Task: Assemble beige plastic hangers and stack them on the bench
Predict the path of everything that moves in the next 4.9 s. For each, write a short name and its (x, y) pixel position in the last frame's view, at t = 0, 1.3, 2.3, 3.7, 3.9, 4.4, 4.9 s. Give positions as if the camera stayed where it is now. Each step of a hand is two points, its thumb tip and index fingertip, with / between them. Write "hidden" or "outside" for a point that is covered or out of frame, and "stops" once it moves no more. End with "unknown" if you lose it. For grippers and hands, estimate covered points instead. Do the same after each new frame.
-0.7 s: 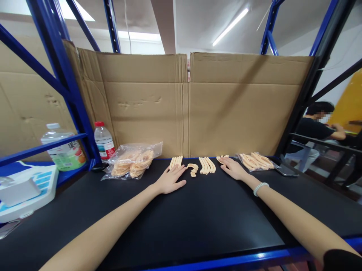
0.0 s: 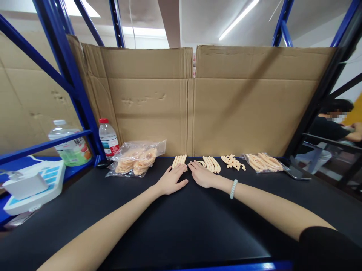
left hand: (187, 180)/(188, 167) (187, 181)/(189, 168) (170, 171)/(176, 166) (172, 173)/(177, 168) stops
right hand: (192, 174)/(187, 165) (208, 177)/(203, 169) (208, 181)/(201, 182) (208, 181)/(201, 182) (208, 181)/(202, 181) (208, 181)/(201, 181) (205, 171)/(200, 169)

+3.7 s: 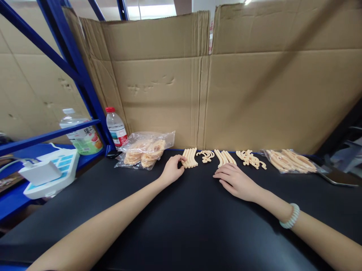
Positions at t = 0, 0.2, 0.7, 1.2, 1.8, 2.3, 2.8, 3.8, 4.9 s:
beige plastic hanger hook: hidden hidden hidden hidden (204, 153) (211, 175) (211, 172) (220, 162) (217, 165)
beige plastic hanger arm: (184, 156) (184, 156) (184, 156) (184, 156) (183, 156) (182, 156) (178, 157) (203, 172) (197, 178)
left hand: (181, 167)/(186, 162) (181, 167)/(186, 162) (181, 167)/(185, 164) (182, 167)/(185, 164) (181, 167)/(186, 165) (176, 168)/(185, 165) (177, 168)/(181, 169) (212, 183)/(204, 173) (213, 185)/(206, 185)
right hand: (222, 180)/(213, 179) (222, 179)/(214, 179) (221, 179)/(213, 179) (218, 168)/(212, 164) (208, 155)/(207, 158) (222, 163)/(218, 165) (221, 168)/(217, 172) (218, 176)/(216, 172) (216, 178)/(216, 182)

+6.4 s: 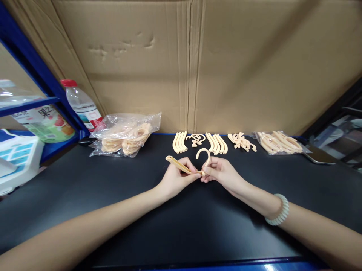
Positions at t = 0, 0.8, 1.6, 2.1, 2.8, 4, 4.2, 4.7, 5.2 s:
beige plastic hanger hook: (206, 154) (210, 152) (195, 147) (197, 147) (197, 147) (198, 150) (194, 157) (191, 163) (194, 162)
beige plastic hanger arm: (182, 166) (182, 158) (178, 153) (180, 154) (180, 154) (181, 158) (179, 161) (180, 163) (183, 162)
beige plastic hanger arm: (225, 143) (225, 143) (225, 143) (222, 139) (222, 133) (209, 149) (213, 150) (209, 154) (211, 156)
left hand: (203, 174)/(193, 174) (203, 172)/(199, 168) (199, 164)/(195, 161) (201, 165)/(197, 163) (201, 167)/(197, 164) (201, 171)/(199, 168) (202, 174)/(197, 171) (202, 178)/(201, 173) (203, 178)/(200, 175)
right hand: (199, 168)/(205, 170) (200, 165)/(202, 164) (212, 156)/(206, 151) (212, 153)/(204, 148) (230, 135)/(224, 133) (207, 164)/(208, 153) (205, 166)/(204, 159) (203, 170)/(201, 164) (204, 171)/(202, 167)

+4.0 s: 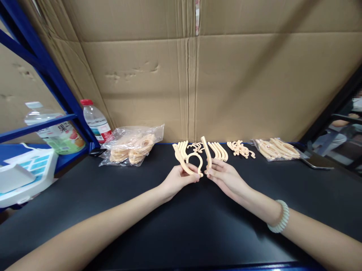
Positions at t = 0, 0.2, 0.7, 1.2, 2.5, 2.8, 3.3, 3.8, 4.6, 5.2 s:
beige plastic hanger hook: (199, 157) (195, 164) (193, 170) (196, 169) (194, 155) (193, 148) (204, 154) (202, 160) (200, 157) (200, 156)
beige plastic hanger arm: (184, 165) (181, 168) (183, 170) (185, 169) (178, 161) (173, 156) (185, 172) (183, 174) (183, 171) (182, 169)
beige plastic hanger arm: (208, 156) (212, 157) (208, 161) (209, 163) (216, 162) (214, 164) (219, 173) (217, 175) (216, 172) (215, 170)
left hand: (202, 177)/(200, 174) (203, 179)/(199, 177) (203, 183)/(202, 180) (204, 183)/(201, 181) (199, 171)/(193, 168) (185, 158)/(182, 158) (173, 174)/(171, 171) (171, 175)/(170, 175) (169, 170)/(168, 172) (168, 168)/(168, 169)
right hand: (207, 170)/(208, 161) (206, 172)/(205, 166) (204, 176)/(202, 171) (205, 177)/(203, 173) (209, 169)/(208, 163) (223, 164)/(223, 160) (230, 170)/(233, 168) (229, 174)/(230, 173) (226, 170)/(229, 170) (226, 170)/(228, 169)

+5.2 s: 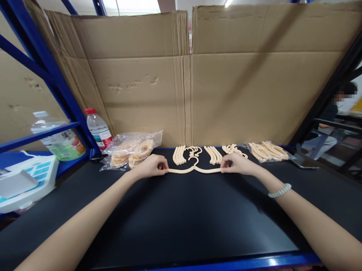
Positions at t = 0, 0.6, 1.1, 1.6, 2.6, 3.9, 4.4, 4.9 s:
right hand: (221, 172)/(223, 171) (228, 178)/(229, 177) (228, 175)/(230, 173) (228, 174)/(230, 172) (230, 174)/(229, 173) (228, 174)/(229, 172) (228, 174)/(229, 172) (228, 174)/(227, 169)

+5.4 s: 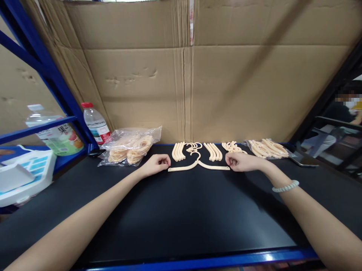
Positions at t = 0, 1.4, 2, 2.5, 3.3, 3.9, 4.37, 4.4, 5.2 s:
beige plastic hanger hook: hidden hidden hidden (191, 146) (199, 139) (208, 148) (206, 152) (206, 152) (203, 156)
beige plastic hanger arm: (173, 152) (173, 152) (173, 152) (172, 152) (171, 147) (183, 159) (181, 166) (182, 167) (182, 169)
left hand: (168, 166)/(169, 167) (169, 161)/(177, 155) (166, 162)/(176, 160) (169, 162)/(176, 163) (173, 155)/(176, 156) (190, 168)/(179, 155) (192, 171)/(188, 171) (192, 171)/(188, 172) (195, 174)/(189, 176)
right hand: (236, 170)/(231, 166) (237, 168)/(232, 168) (212, 153)/(205, 151) (190, 151)/(189, 150) (201, 142)/(202, 141) (201, 162)/(203, 157) (201, 163)/(201, 167) (200, 164)/(201, 167) (194, 169)/(202, 171)

